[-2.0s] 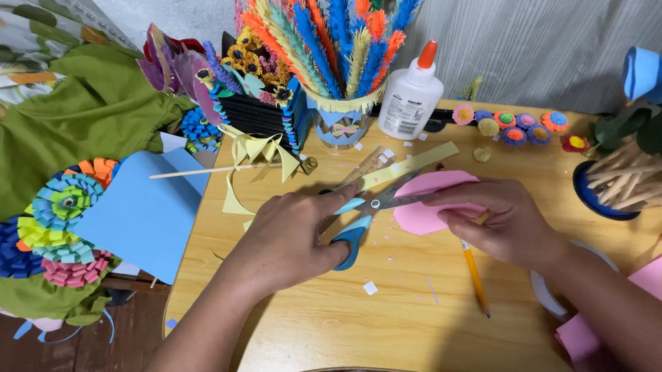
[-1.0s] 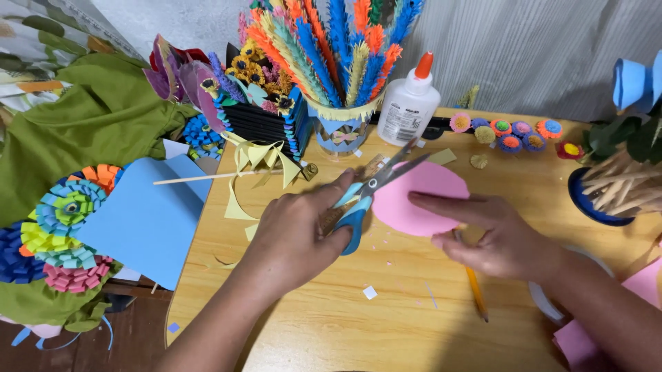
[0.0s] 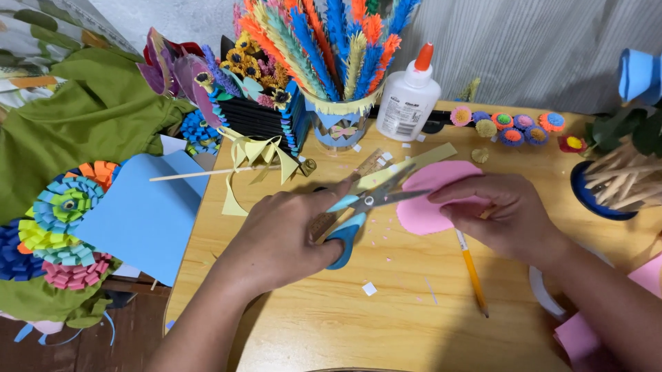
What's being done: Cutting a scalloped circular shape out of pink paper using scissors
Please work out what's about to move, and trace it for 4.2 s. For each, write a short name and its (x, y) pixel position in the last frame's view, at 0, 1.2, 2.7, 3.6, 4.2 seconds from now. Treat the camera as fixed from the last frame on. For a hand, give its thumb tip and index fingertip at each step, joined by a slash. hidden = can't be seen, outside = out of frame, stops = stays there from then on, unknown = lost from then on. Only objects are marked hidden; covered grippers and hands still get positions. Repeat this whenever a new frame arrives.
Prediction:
blue-handled scissors: (365, 203) (370, 210) (366, 212) (368, 215) (370, 217)
pink scalloped paper circle: (440, 197) (435, 209) (431, 213) stops
left hand: (336, 244)/(358, 178) (339, 244)/(359, 190) (335, 251)/(355, 191) (339, 250)/(358, 193) (339, 252)/(363, 194)
right hand: (447, 212)/(436, 200) (445, 219)/(431, 213) (441, 220)/(424, 217) stops

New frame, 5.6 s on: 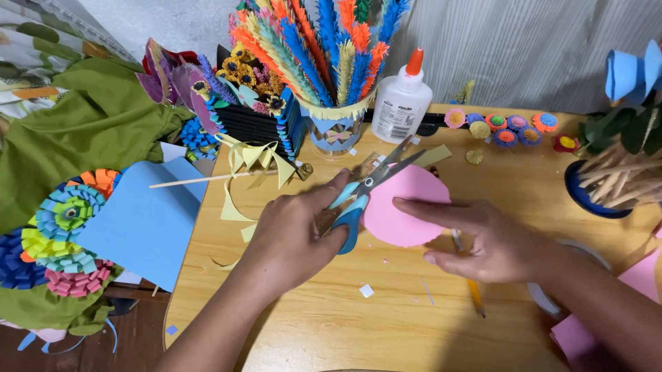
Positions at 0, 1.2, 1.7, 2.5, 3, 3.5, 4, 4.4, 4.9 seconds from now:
blue-handled scissors: (365, 187) (361, 215) (363, 215) (363, 218) (368, 190) (357, 189) (362, 217) stops
pink scalloped paper circle: (407, 206) (426, 216) (424, 219) (424, 221) (402, 209) (422, 212) (426, 220) (424, 223) (426, 225)
left hand: (340, 231)/(348, 171) (332, 252)/(347, 193) (336, 249)/(353, 194) (329, 248)/(352, 195) (344, 230)/(351, 172) (326, 233)/(348, 172) (335, 251)/(351, 195) (333, 252)/(354, 195) (329, 253)/(355, 195)
right hand: (427, 257)/(399, 201) (436, 219)/(416, 215) (435, 220)/(410, 222) (439, 221)/(427, 227) (424, 268)/(393, 206) (431, 227)/(422, 217) (433, 224)/(416, 226) (432, 225)/(413, 229) (436, 226)/(424, 232)

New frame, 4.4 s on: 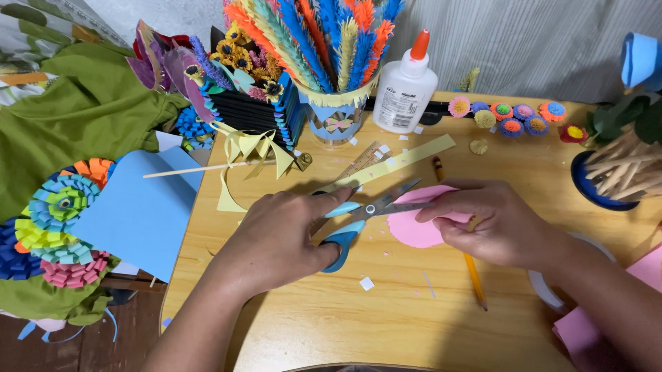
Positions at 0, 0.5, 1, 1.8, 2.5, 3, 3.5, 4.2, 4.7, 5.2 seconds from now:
blue-handled scissors: (366, 211) (367, 212) (368, 209) (373, 182) (365, 210) (366, 213) (366, 216) (369, 199) (377, 185) (348, 168)
pink scalloped paper circle: (428, 216) (429, 218) (429, 216) (411, 203) (426, 220) (426, 221) (425, 225) (419, 214) (402, 202) (407, 224)
left hand: (334, 246)/(356, 187) (329, 247)/(356, 187) (333, 241)/(355, 185) (340, 224)/(363, 169) (334, 245)/(351, 188) (332, 249)/(354, 189) (328, 250)/(354, 190) (337, 236)/(351, 184) (348, 228)/(359, 167) (378, 211)/(359, 187)
right hand: (436, 218)/(416, 222) (440, 219)/(428, 225) (438, 221)/(426, 223) (423, 247)/(402, 202) (443, 216)/(415, 219) (442, 217)/(413, 223) (438, 223)/(419, 230) (437, 236)/(411, 217) (426, 274)/(392, 196) (426, 260)/(398, 223)

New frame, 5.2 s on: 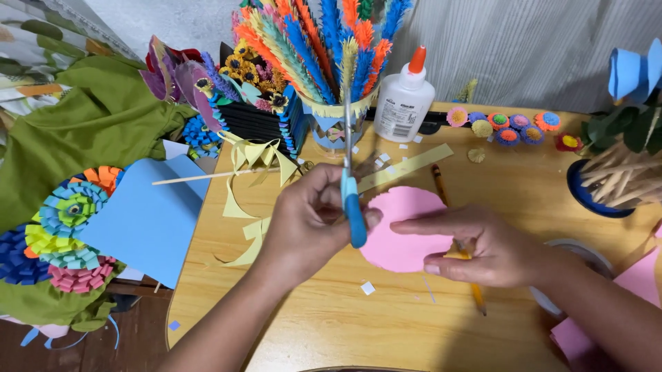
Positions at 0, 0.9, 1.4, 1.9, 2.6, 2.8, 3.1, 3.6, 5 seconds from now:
blue-handled scissors: (349, 176) (385, 203) (388, 201) (390, 202) (352, 172) (349, 174) (369, 183) (378, 190) (361, 215)
pink scalloped paper circle: (405, 229) (431, 186) (425, 192) (420, 201) (414, 232) (411, 248) (410, 259) (418, 240) (435, 207)
left hand: (377, 217)/(360, 194) (363, 250)/(351, 212) (363, 248)/(360, 206) (367, 251)/(363, 204) (369, 213)/(354, 202) (374, 219)/(355, 191) (377, 231)/(369, 197) (374, 235)/(373, 206) (334, 252)/(362, 202)
right hand: (425, 266)/(397, 229) (442, 215)/(440, 163) (437, 221)/(432, 173) (432, 226)/(425, 183) (426, 244)/(413, 210) (421, 251)/(400, 232) (423, 259)/(398, 246) (429, 238)/(417, 220) (441, 213)/(435, 196)

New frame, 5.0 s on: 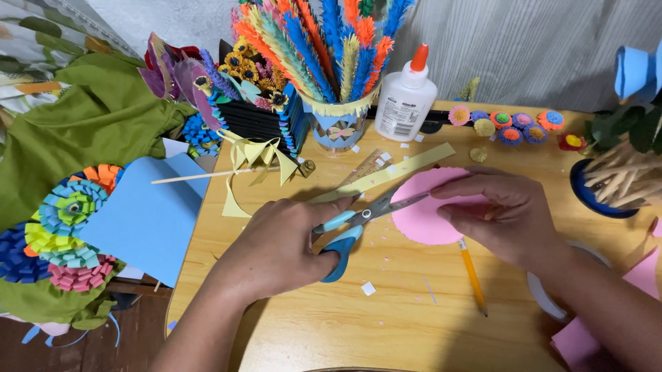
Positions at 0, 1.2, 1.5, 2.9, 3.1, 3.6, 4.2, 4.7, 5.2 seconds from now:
blue-handled scissors: (363, 216) (361, 219) (359, 190) (369, 248) stops
pink scalloped paper circle: (438, 207) (437, 210) (417, 193) (424, 212) (416, 228) (401, 204) (401, 186) (409, 189) (420, 187)
left hand: (335, 252)/(363, 201) (329, 250)/(358, 197) (333, 233)/(353, 173) (345, 233)/(342, 239) (392, 221)/(382, 206) (375, 203)/(367, 210) (367, 195)/(363, 204) (366, 184)/(372, 215) (373, 194)/(383, 219)
right hand: (444, 213)/(438, 196) (443, 216)/(439, 203) (437, 225)/(428, 191) (436, 225)/(441, 147) (423, 241)/(423, 157) (465, 174)/(469, 134) (457, 178)/(461, 162) (431, 210)/(432, 192) (435, 213)/(426, 191)

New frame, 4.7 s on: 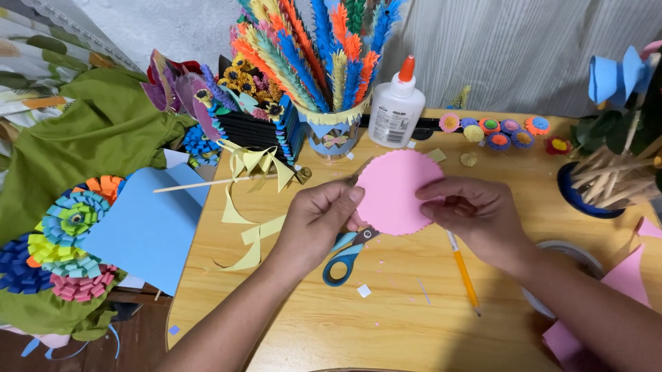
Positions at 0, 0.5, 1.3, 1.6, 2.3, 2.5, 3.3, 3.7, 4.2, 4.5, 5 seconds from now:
blue-handled scissors: (360, 239) (360, 239) (366, 238) (360, 238) (409, 209) (415, 215) (409, 215) (406, 214) (406, 216) (391, 208) (387, 205)
pink scalloped paper circle: (400, 192) (410, 191) (433, 170) (442, 163) (485, 134) (480, 141) (461, 160) (457, 163) (462, 163) (458, 166) (454, 166)
left hand: (359, 188)/(365, 218) (367, 198)/(376, 221) (336, 264)/(351, 232) (332, 258)/(345, 237) (413, 255)/(398, 211) (395, 264)/(402, 215) (400, 262)/(404, 207) (401, 264)/(403, 201) (403, 268)/(400, 217) (400, 255)/(386, 208) (376, 254)/(380, 205)
right hand: (423, 213)/(422, 195) (426, 215)/(417, 194) (439, 204)/(446, 164) (443, 198)/(453, 159) (467, 173)/(493, 133) (463, 183)/(489, 140) (447, 201)/(469, 158) (446, 204)/(464, 162) (454, 197)/(469, 162) (455, 192)/(462, 170) (457, 192)/(456, 185)

